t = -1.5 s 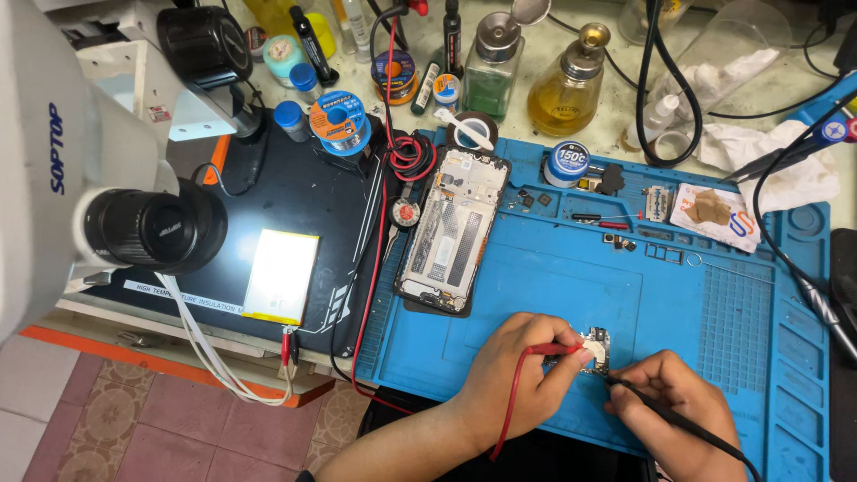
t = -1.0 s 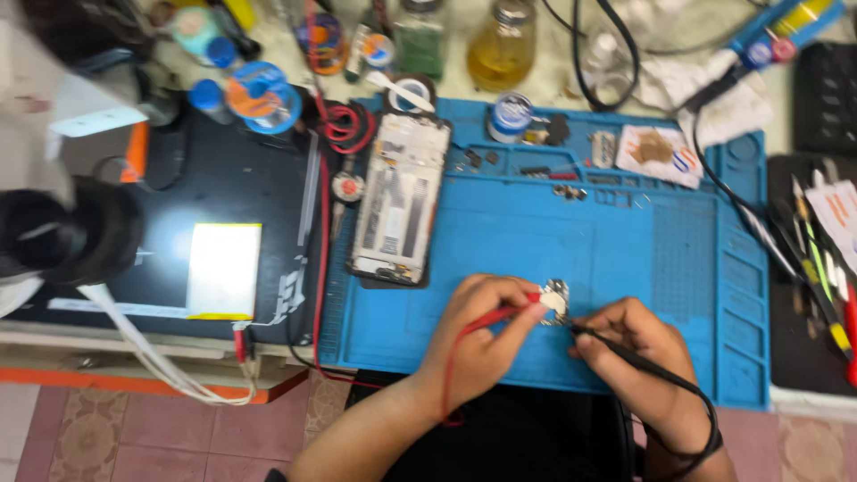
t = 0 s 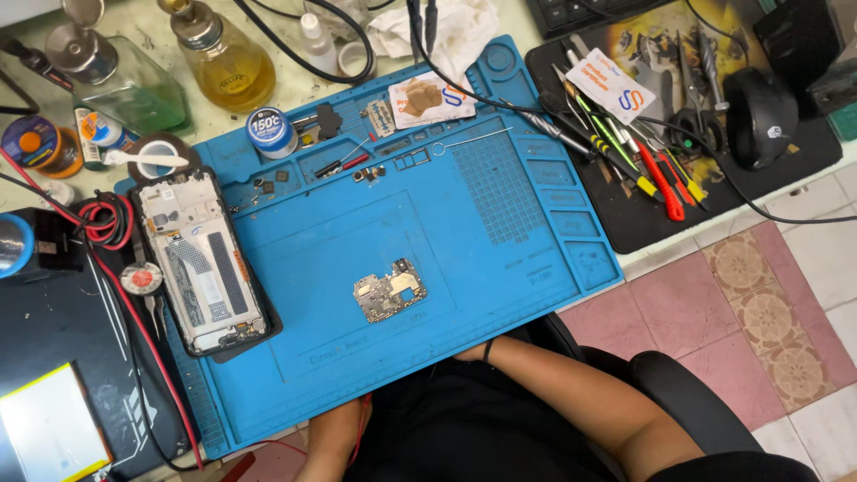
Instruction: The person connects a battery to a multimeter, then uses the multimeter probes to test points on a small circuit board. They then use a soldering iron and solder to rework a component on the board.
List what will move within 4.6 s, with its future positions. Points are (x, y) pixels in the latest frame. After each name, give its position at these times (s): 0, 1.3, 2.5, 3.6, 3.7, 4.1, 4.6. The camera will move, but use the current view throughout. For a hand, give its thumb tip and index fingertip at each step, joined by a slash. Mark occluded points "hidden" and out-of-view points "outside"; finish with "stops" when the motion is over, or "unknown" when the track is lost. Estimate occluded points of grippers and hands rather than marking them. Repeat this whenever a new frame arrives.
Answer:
small phone circuit board: (390, 291) (390, 291) (390, 291) (390, 291) (390, 291) (390, 291) (365, 301)
left hand: (358, 375)/(362, 378) (5, 421)/(97, 382) (13, 381)/(105, 354) (79, 318)/(153, 306) (77, 320)/(157, 306) (84, 318)/(166, 303) (130, 334)/(174, 337)
right hand: (417, 333)/(405, 318) outside outside outside/(262, 456) outside/(279, 476) outside (339, 346)/(306, 332)

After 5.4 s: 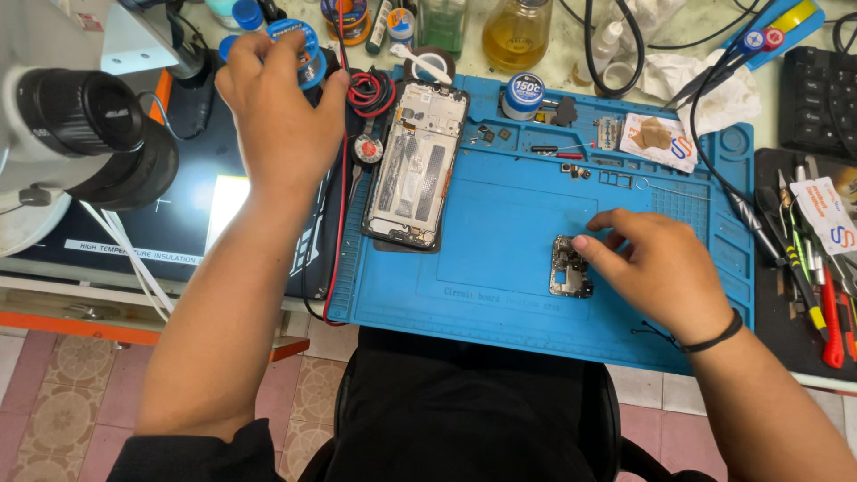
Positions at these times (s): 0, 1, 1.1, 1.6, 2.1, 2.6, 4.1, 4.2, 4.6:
blue and orange solder wire spool: (296, 55) (531, 292) (530, 292) (525, 296) (498, 280) (449, 281) stops
left hand: (340, 80)/(302, 37) (502, 333)/(513, 285) (506, 335)/(517, 288) (503, 318)/(523, 297) (483, 286)/(518, 267) (545, 348)/(541, 323) (543, 314)/(540, 302) (541, 316)/(537, 303) (538, 321)/(534, 309)
right hand: (577, 247)/(592, 229) (582, 270)/(580, 254) (598, 289)/(590, 273) (598, 301)/(604, 299) (580, 342)/(586, 341) (578, 375)/(588, 372) unknown

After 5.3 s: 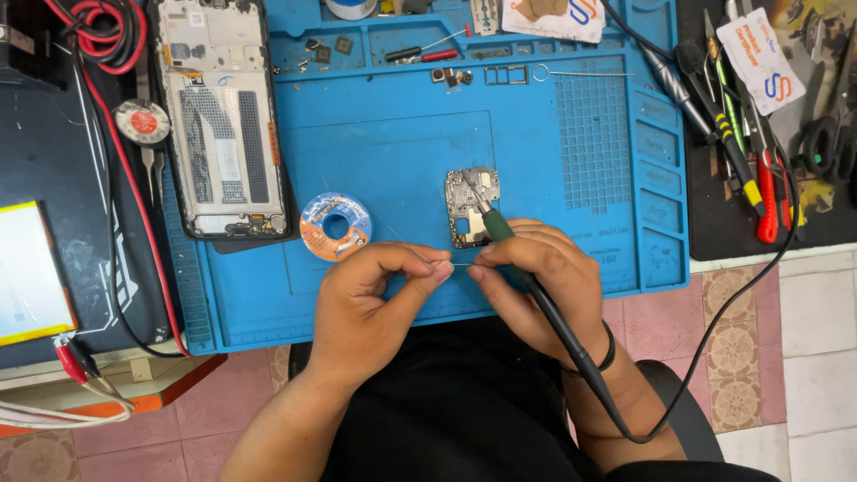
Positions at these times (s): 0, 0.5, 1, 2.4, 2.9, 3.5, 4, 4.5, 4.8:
green-grip soldering iron: (522, 268) (596, 233) (594, 261) (561, 257) stops
left hand: (442, 275)/(430, 270) (439, 253)/(417, 250) (436, 256)/(418, 263) (437, 257)/(420, 271) stops
right hand: (468, 269)/(491, 252) (583, 226)/(564, 189) (536, 235)/(538, 221) (504, 254)/(518, 236) stops

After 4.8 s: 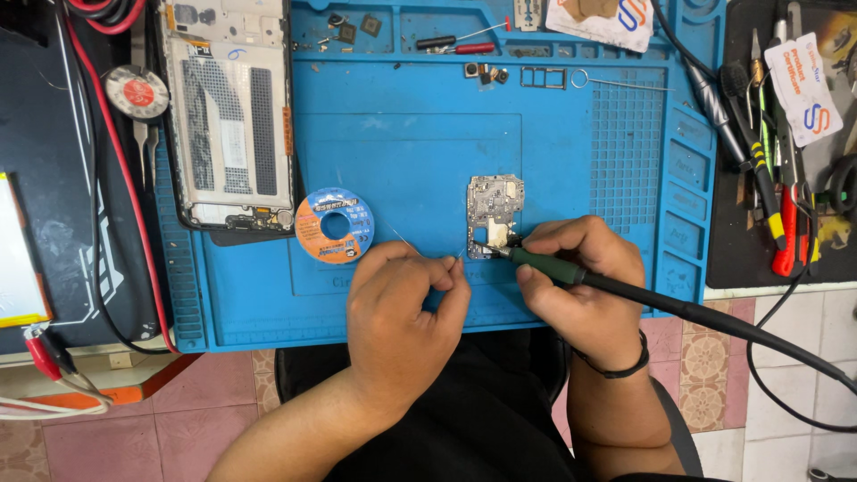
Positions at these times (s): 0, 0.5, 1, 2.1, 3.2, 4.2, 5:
green-grip soldering iron: (587, 277) (584, 276) (583, 278) (583, 278) (583, 278) (552, 274) (555, 269)
left hand: (458, 264)/(443, 282) (459, 262)/(444, 281) (459, 262)/(444, 282) (462, 264)/(447, 281) (462, 262)/(447, 279) (469, 277)/(452, 293) (460, 293)/(433, 303)
right hand: (525, 267)/(541, 251) (523, 265)/(540, 251) (521, 268)/(539, 252) (524, 266)/(541, 250) (523, 266)/(541, 250) (490, 253)/(514, 220) (493, 251)/(517, 218)

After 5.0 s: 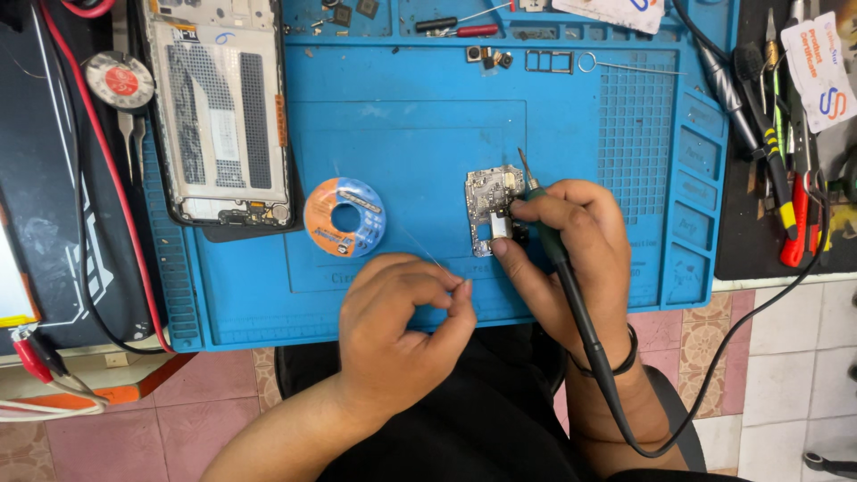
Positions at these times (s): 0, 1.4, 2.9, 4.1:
small phone circuit board: (494, 209) (515, 192) stops
green-grip soldering iron: (561, 262) (602, 290) (592, 302) outside
left hand: (463, 286)/(436, 296) (479, 299)/(455, 320) (461, 283)/(437, 275) (365, 239)/(327, 226)
right hand: (496, 243)/(523, 209) (542, 280)/(552, 268) (524, 300)/(538, 282) outside

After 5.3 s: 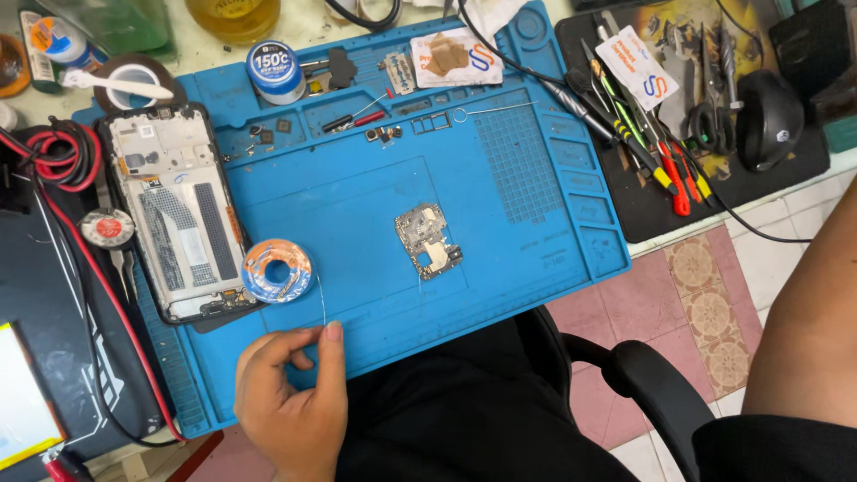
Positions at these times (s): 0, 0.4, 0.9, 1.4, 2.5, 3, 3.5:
small phone circuit board: (427, 241) (427, 241) (427, 242) (428, 179) (357, 120) (372, 95) (367, 63)
left hand: (335, 327)/(313, 334) (337, 327)/(315, 333) (341, 329)/(316, 332) (433, 209)/(398, 124) (360, 152)/(310, 103) (371, 125)/(327, 72) (364, 99)/(318, 41)

